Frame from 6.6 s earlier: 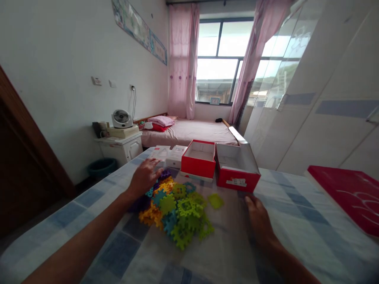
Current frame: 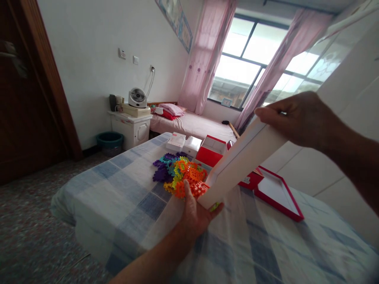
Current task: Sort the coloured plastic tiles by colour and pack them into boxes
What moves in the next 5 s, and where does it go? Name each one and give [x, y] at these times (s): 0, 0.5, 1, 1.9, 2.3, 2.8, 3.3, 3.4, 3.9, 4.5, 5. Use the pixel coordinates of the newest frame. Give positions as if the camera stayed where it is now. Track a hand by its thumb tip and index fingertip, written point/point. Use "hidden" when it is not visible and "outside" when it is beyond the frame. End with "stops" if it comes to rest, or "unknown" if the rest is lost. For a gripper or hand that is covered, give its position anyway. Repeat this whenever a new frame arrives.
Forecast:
shallow white box base: [243, 162] [276, 178] [315, 225] [334, 222] [329, 219] stops
pile of multicoloured plastic tiles: [172, 171] [172, 171] [172, 171] [172, 171] [172, 171] [185, 185] [192, 189] [192, 190] [195, 195] [195, 195] [197, 202]
bunch of orange plastic tiles: [192, 180] [193, 187] [193, 187] [193, 187] [193, 187] [193, 187] [204, 201] [204, 205] hidden hidden hidden
left hand: [188, 181]/[207, 184] [218, 202]/[221, 199] [231, 183]/[231, 181] [236, 225]/[244, 220] [187, 160]/[187, 155] [179, 158]/[176, 154] [211, 181]/[210, 173] [218, 187]/[219, 180] [191, 156]/[190, 156] [196, 166]/[193, 162] [226, 184]/[223, 176]

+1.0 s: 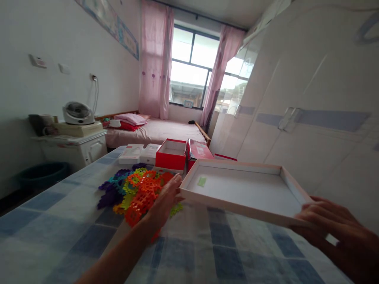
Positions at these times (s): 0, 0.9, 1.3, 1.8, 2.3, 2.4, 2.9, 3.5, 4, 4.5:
shallow white box base: [246, 192] [267, 182] stops
pile of multicoloured plastic tiles: [127, 191] [127, 191] [127, 191] [145, 197] [152, 200] [152, 201] [158, 205] [158, 204] [159, 211] [167, 211]
bunch of orange plastic tiles: [148, 196] [148, 196] [148, 196] [148, 196] [163, 208] [163, 212] hidden hidden hidden hidden
left hand: [179, 181]/[183, 178] [194, 218]/[201, 210] [133, 172]/[135, 167] [128, 172]/[128, 169] [167, 185]/[167, 177] [175, 189]/[176, 181] [145, 165]/[146, 166] [153, 174]/[152, 171] [184, 182]/[182, 175] [135, 191]/[130, 181]
right hand: [299, 229]/[296, 223] [257, 182]/[256, 182] [203, 191]/[201, 185] [190, 200]/[188, 193] [190, 198]/[187, 193] [191, 197]/[187, 192] [197, 193]/[193, 188] [194, 193]/[191, 189] [197, 191]/[197, 183] [202, 191]/[204, 184]

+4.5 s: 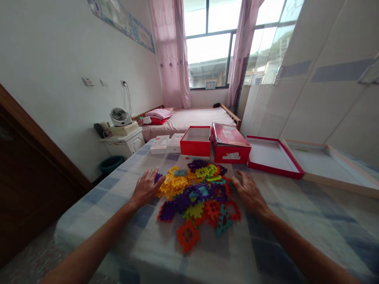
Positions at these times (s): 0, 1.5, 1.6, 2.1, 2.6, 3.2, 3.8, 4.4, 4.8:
pile of multicoloured plastic tiles: [197, 197] [197, 197] [217, 198] [218, 200] [217, 201] [215, 201] [224, 206] stops
left hand: [166, 178]/[161, 170] [191, 160]/[193, 161] [194, 159]/[195, 161] [208, 162]/[206, 166] [223, 166]/[223, 165] [178, 177]/[177, 170] [215, 176]/[211, 164] [223, 162]/[225, 161] unknown
right hand: [233, 179]/[235, 172] [267, 181]/[258, 180] [266, 182]/[258, 182] [263, 185]/[253, 185] [262, 186]/[252, 186] [259, 184]/[252, 181] stops

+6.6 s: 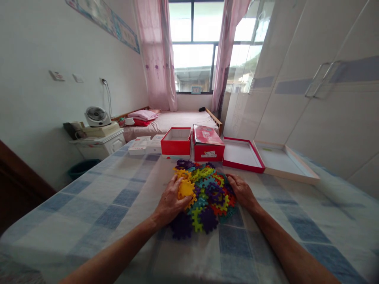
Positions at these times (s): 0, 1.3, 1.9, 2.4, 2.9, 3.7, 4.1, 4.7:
left hand: [189, 195]/[184, 179] [190, 167]/[188, 163] [214, 172]/[219, 170] [220, 236]/[231, 214] [186, 230]/[192, 186] [208, 185]/[205, 166] [177, 165]/[180, 164] [176, 165]/[179, 168]
right hand: [230, 177]/[224, 175] [229, 179]/[223, 177] [231, 177]/[225, 175] [231, 176]/[225, 173] [230, 178]/[225, 174] [234, 177]/[230, 172] [244, 257]/[234, 237] [236, 180]/[233, 174]

